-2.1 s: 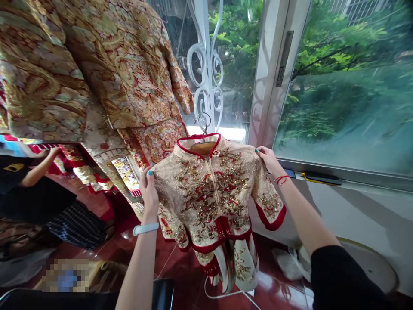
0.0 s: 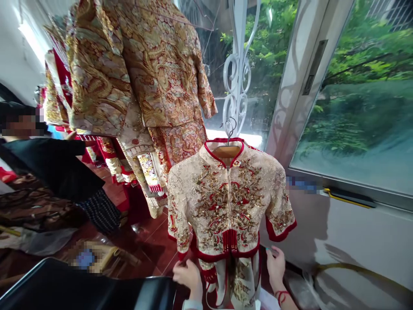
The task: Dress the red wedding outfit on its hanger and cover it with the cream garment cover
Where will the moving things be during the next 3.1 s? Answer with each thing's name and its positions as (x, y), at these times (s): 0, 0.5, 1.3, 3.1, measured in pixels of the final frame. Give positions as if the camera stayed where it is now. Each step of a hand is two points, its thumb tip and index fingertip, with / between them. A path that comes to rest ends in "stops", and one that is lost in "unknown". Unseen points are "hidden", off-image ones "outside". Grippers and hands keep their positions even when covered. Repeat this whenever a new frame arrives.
cream embroidered jacket: (229, 200) (225, 196) (226, 197) (242, 191)
right hand: (264, 244)/(269, 245) (234, 199)/(228, 185) (279, 180)/(278, 174) (251, 216)/(262, 204)

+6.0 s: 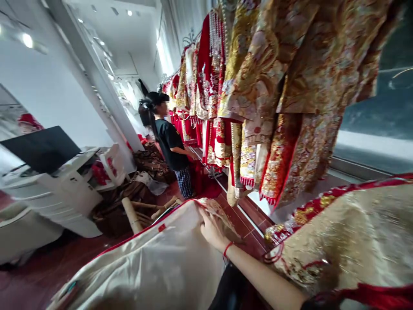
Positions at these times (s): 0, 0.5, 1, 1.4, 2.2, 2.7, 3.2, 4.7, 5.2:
cream embroidered jacket: (152, 263) (154, 242) hidden hidden hidden hidden hidden hidden hidden
cream skirt with red trim: (352, 241) (352, 241) (375, 248) (372, 250) (388, 265) (404, 273) (411, 278) outside (389, 289)

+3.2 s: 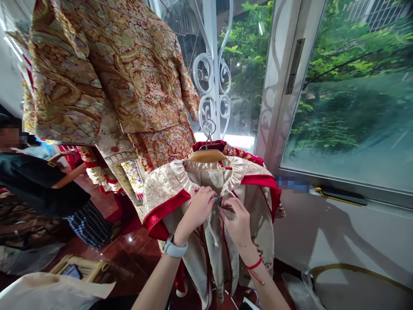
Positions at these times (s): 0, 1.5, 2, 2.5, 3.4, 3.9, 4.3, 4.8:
cream skirt with red trim: (212, 228) (214, 227) (204, 243) (193, 260) hidden hidden hidden hidden
red embroidered jacket: (239, 154) (239, 154) (239, 154) (239, 154) (239, 154) (239, 154) (239, 154) (214, 200)
left hand: (213, 196)/(217, 201) (171, 178)/(166, 163) unknown
right hand: (223, 208)/(219, 205) (247, 167)/(244, 155) unknown

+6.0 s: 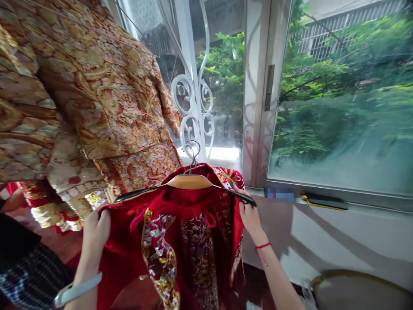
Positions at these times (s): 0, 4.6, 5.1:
red pleated embroidered skirt: (197, 250) (179, 241) (202, 245)
right hand: (239, 201)/(232, 190) (210, 236)/(211, 220) unknown

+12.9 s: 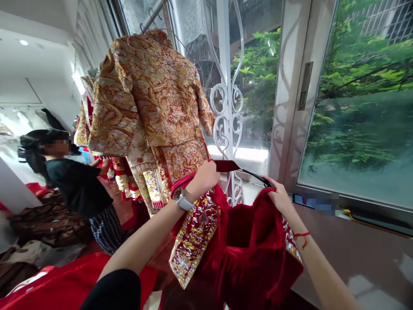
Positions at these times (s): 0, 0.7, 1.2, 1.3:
red pleated embroidered skirt: (236, 250) (234, 241) (242, 237) (242, 234)
right hand: (268, 193)/(258, 177) (291, 188)/(285, 176) (281, 148)/(274, 141) (279, 145)/(271, 141)

